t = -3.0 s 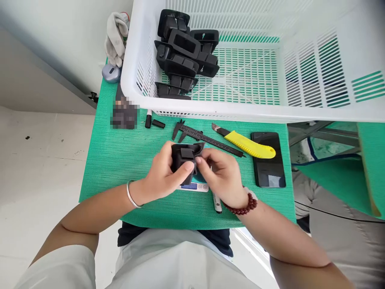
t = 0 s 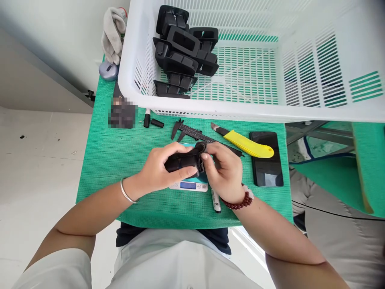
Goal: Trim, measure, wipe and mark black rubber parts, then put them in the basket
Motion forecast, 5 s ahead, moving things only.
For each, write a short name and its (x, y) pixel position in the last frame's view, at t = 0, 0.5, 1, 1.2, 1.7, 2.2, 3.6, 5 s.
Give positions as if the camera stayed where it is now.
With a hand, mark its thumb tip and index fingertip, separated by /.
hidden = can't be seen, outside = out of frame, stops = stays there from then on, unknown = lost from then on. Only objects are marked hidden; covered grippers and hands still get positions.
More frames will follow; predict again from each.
black rubber part: (182, 162) (178, 152) (181, 160) (182, 162) (183, 160) (182, 164) (189, 157) (185, 158)
black wiping cloth: (200, 153) (223, 144) (200, 155) (200, 155) (215, 146) (201, 165) (212, 149) (199, 154)
left hand: (197, 171)/(191, 155) (187, 159)/(182, 145) (192, 167)/(188, 151) (195, 171)/(192, 155) (190, 168)/(177, 150) (191, 172)/(177, 154) (192, 175)/(180, 146) (198, 176)/(190, 152)
right hand: (204, 153)/(203, 161) (226, 143)/(222, 153) (201, 154)/(202, 162) (202, 153)/(201, 160) (224, 142)/(218, 152) (200, 163)/(205, 169) (209, 153)/(210, 157) (200, 159)/(199, 163)

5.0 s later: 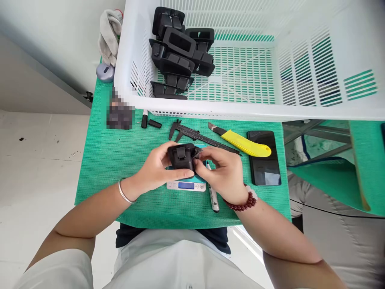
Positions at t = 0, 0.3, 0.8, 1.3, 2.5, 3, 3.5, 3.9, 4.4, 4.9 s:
black rubber part: (182, 158) (179, 155) (180, 155) (183, 159) (182, 158) (179, 154) (181, 162) (183, 161) (175, 166) (173, 170)
black wiping cloth: (196, 154) (202, 149) (195, 155) (198, 158) (198, 155) (201, 149) (199, 155) (205, 151) (198, 162) (193, 167)
left hand: (194, 176)/(187, 153) (190, 168)/(183, 152) (183, 159)/(186, 147) (186, 166)/(190, 149) (186, 162)/(189, 148) (178, 153)/(181, 143) (188, 168)/(186, 154) (186, 173)/(187, 151) (185, 177)/(183, 157) (183, 183)/(181, 167)
right hand: (196, 159)/(196, 163) (207, 149)/(204, 153) (194, 158)/(197, 158) (195, 159)/(198, 164) (192, 156)/(197, 164) (204, 147)/(204, 157) (199, 153)/(199, 159) (207, 156)/(204, 158) (198, 165)/(196, 166) (193, 168)/(195, 172)

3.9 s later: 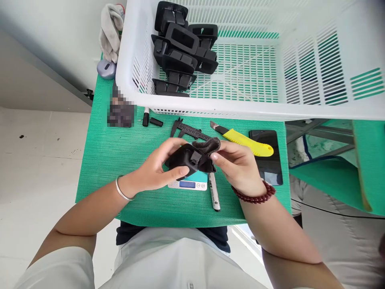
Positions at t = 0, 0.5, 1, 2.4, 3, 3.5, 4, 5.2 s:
black rubber part: (185, 160) (177, 165) (175, 169) (167, 157) (172, 170) (179, 176) (174, 163) (166, 144)
black wiping cloth: (208, 150) (201, 161) (196, 166) (199, 160) (192, 172) (196, 172) (198, 158) (204, 131)
left hand: (188, 172)/(189, 150) (187, 176)/(186, 155) (185, 181)/(184, 165) (180, 168)/(171, 154) (182, 181)/(180, 166) (186, 189)/(185, 173) (184, 174)/(180, 155) (164, 135)/(158, 130)
right hand: (210, 155)/(207, 157) (200, 164)/(198, 164) (195, 167)/(197, 171) (199, 163)/(203, 168) (193, 174)/(197, 178) (196, 167)/(201, 173) (203, 157)/(204, 163) (212, 184)/(216, 183)

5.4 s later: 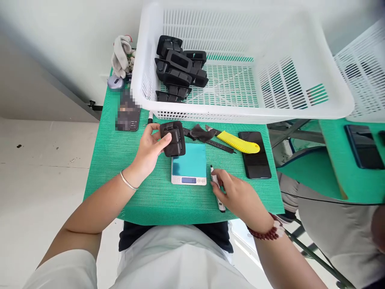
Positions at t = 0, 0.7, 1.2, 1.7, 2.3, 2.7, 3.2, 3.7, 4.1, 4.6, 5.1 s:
black rubber part: (173, 139) (177, 139) (182, 144) (181, 143) (188, 146) (182, 140) (182, 141) (189, 145) (185, 144) (185, 144) (181, 139)
white marker pen: (218, 189) (234, 165) (220, 166) (218, 156) (231, 151) (242, 160) (239, 154) (224, 153) (238, 153) (229, 158) (220, 153)
left hand: (172, 133)/(162, 131) (183, 146)/(173, 136) (191, 157)/(180, 141) (187, 151)/(175, 142) (189, 156)/(182, 144) (185, 150)/(177, 142) (185, 151)/(177, 142) (190, 155)/(185, 148) (192, 163)/(183, 147) (192, 161)/(183, 147) (186, 155)/(182, 136)
right hand: (214, 182)/(213, 177) (215, 156)/(207, 156) (199, 158)/(207, 157) (202, 152)/(208, 145) (216, 143)/(218, 138) (212, 152)/(210, 148) (213, 146)/(211, 143) (204, 149)/(211, 142) (220, 147)/(214, 136) (203, 152)/(200, 150) (203, 150)/(202, 138)

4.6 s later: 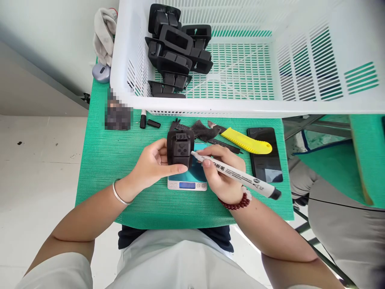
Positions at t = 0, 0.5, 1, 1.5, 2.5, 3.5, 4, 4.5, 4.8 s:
black rubber part: (180, 149) (175, 143) (175, 152) (177, 155) (175, 150) (174, 148) (172, 143) (256, 197) hidden
white marker pen: (235, 174) (223, 167) (219, 164) (237, 178) (235, 173) (231, 178) (218, 173) (212, 172) (212, 172)
left hand: (188, 171)/(178, 151) (180, 164)/(177, 138) (181, 161)/(173, 145) (184, 166)/(176, 146) (175, 152)/(167, 137) (174, 150)/(165, 137) (165, 143)/(163, 131) (234, 217)/(272, 200) unknown
right hand: (202, 159)/(198, 157) (202, 156)/(200, 143) (196, 156)/(203, 152) (213, 163)/(208, 150) (212, 158)/(215, 150) (205, 158)/(207, 157) (223, 167)/(210, 159) (274, 214)/(237, 169) (371, 98)/(345, 59)

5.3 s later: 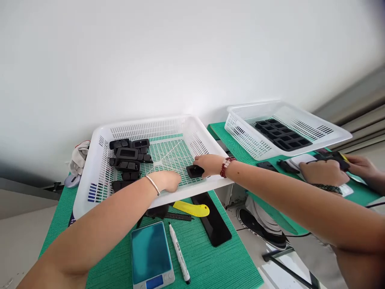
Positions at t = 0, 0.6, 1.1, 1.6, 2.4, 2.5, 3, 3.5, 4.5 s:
black rubber part: (127, 153) hidden hidden (162, 153) (151, 263) stops
left hand: (172, 190)/(176, 188) (147, 156)/(147, 153) (147, 156)/(144, 151) (151, 149)/(149, 146) outside outside outside outside outside
right hand: (204, 177)/(196, 168) (174, 163)/(165, 160) unknown

